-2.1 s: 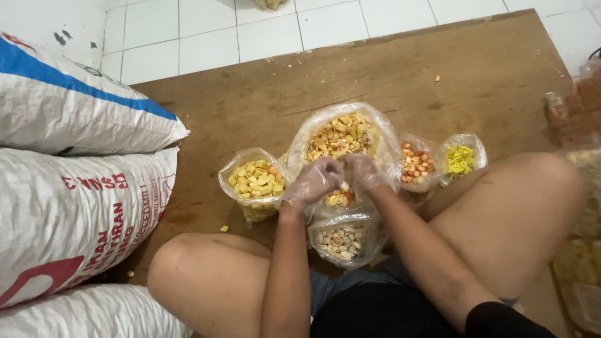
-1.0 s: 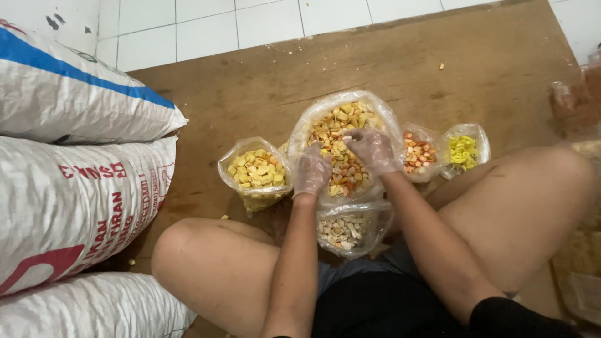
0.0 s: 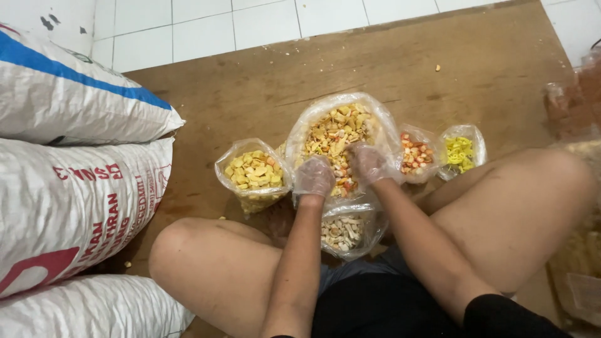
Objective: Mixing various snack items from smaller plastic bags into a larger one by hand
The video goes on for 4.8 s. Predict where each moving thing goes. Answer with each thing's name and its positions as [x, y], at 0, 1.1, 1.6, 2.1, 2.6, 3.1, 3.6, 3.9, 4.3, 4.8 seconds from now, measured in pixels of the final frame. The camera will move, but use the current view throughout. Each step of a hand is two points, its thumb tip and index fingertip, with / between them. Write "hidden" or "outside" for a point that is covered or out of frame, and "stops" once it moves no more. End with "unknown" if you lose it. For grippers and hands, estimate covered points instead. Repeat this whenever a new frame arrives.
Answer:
white snack piece: hidden hidden [348, 128] [351, 123] [351, 126] [358, 137] [343, 203] hidden hidden hidden
left hand: [325, 171]/[324, 171] [334, 174]/[330, 173] [338, 153]/[343, 153] [325, 136]/[320, 128] [331, 137]/[329, 128] [364, 192]/[361, 189] [310, 181]/[310, 178] [332, 156]/[323, 152] [313, 136]/[320, 127] [335, 147]/[329, 137]
right hand: [346, 160]/[343, 152] [343, 139]/[351, 133] [354, 127]/[352, 123] [353, 128]/[354, 120] [352, 128]/[355, 123] [356, 139]/[359, 136] [352, 203]/[341, 198] [340, 197]/[337, 197] [348, 149]/[349, 133] [344, 141]/[355, 137]

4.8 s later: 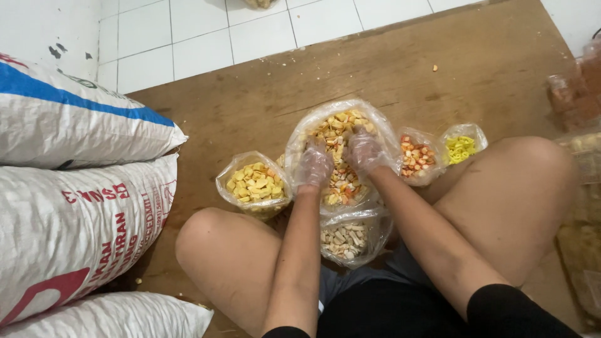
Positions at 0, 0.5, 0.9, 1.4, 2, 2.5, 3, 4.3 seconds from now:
left hand: [333, 155]/[327, 145] [331, 163]/[321, 154] [332, 148]/[332, 145] [249, 179]/[254, 182] [307, 149]/[308, 150] [333, 167]/[330, 161] [324, 144]/[323, 145] [301, 144]/[307, 140]
right hand: [341, 148]/[352, 144] [340, 150]/[343, 138] [354, 132]/[358, 126] [306, 172]/[301, 156] [316, 156]/[314, 147] [338, 148]/[336, 138] [336, 133]/[336, 129] [341, 132]/[342, 124]

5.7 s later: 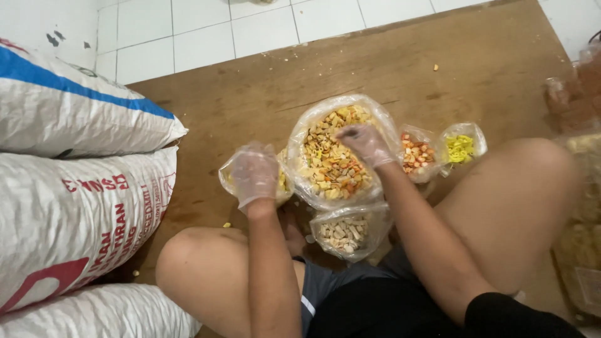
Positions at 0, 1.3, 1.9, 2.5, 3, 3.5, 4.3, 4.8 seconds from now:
left hand: [282, 159]/[282, 164] [342, 158]/[324, 144] [326, 158]/[324, 154] [332, 147]/[333, 142] [340, 147]/[337, 139] [327, 140]/[325, 136] [319, 135]/[316, 133] [259, 157]/[256, 163]
right hand: [338, 143]/[334, 137] [334, 128]/[340, 116] [319, 139]/[327, 137] [339, 164]/[340, 147] [338, 155]/[341, 140] [343, 144]/[342, 130] [344, 137]/[347, 123] [320, 148]/[320, 144]

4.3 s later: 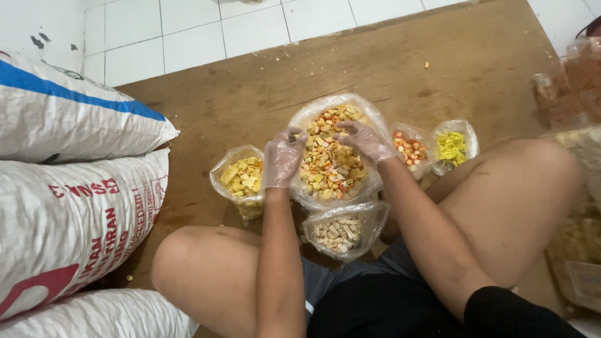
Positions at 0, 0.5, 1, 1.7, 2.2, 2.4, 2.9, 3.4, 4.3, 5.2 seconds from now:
left hand: [310, 137]/[307, 135] [250, 160]/[248, 166] [247, 138]/[250, 144] [336, 178]/[332, 176] [333, 161]/[333, 160] [323, 142]/[324, 139] [318, 145]/[319, 135] [325, 143]/[323, 139] [238, 146]/[235, 153] [315, 170]/[312, 171]
right hand: [334, 139]/[338, 124] [311, 150]/[311, 145] [275, 176]/[267, 154] [344, 158]/[344, 153] [336, 147]/[339, 138] [340, 127]/[343, 123] [338, 125]/[339, 125] [337, 125]/[338, 126] [276, 171]/[268, 155] [335, 164]/[333, 158]

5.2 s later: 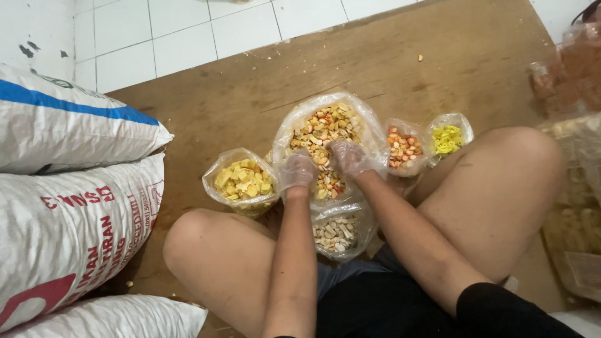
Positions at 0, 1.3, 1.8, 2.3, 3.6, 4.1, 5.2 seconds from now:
left hand: [309, 169]/[306, 170] [308, 150]/[304, 142] [249, 166]/[249, 167] [230, 149]/[232, 155] [320, 152]/[320, 151] [310, 141]/[307, 139] [262, 156]/[265, 156]
right hand: [329, 162]/[327, 156] [320, 127]/[326, 122] [290, 142]/[294, 136] [282, 158]/[279, 150] [334, 136]/[336, 122] [333, 135]/[335, 117] [297, 148]/[295, 140]

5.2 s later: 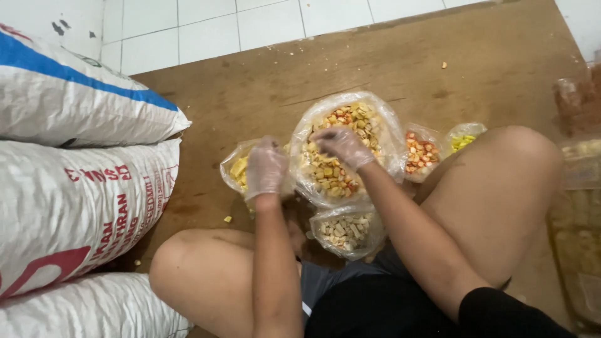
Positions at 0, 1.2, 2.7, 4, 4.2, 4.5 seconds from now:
left hand: [281, 150]/[284, 150] [332, 172]/[328, 169] [265, 156]/[268, 154] [344, 171]/[341, 170] [341, 170]/[339, 170] [332, 170]/[333, 173]
right hand: [316, 145]/[314, 137] [350, 157]/[347, 157] [316, 155]/[313, 149] [361, 160]/[361, 160] [360, 160]/[358, 160] [358, 163]/[357, 159]

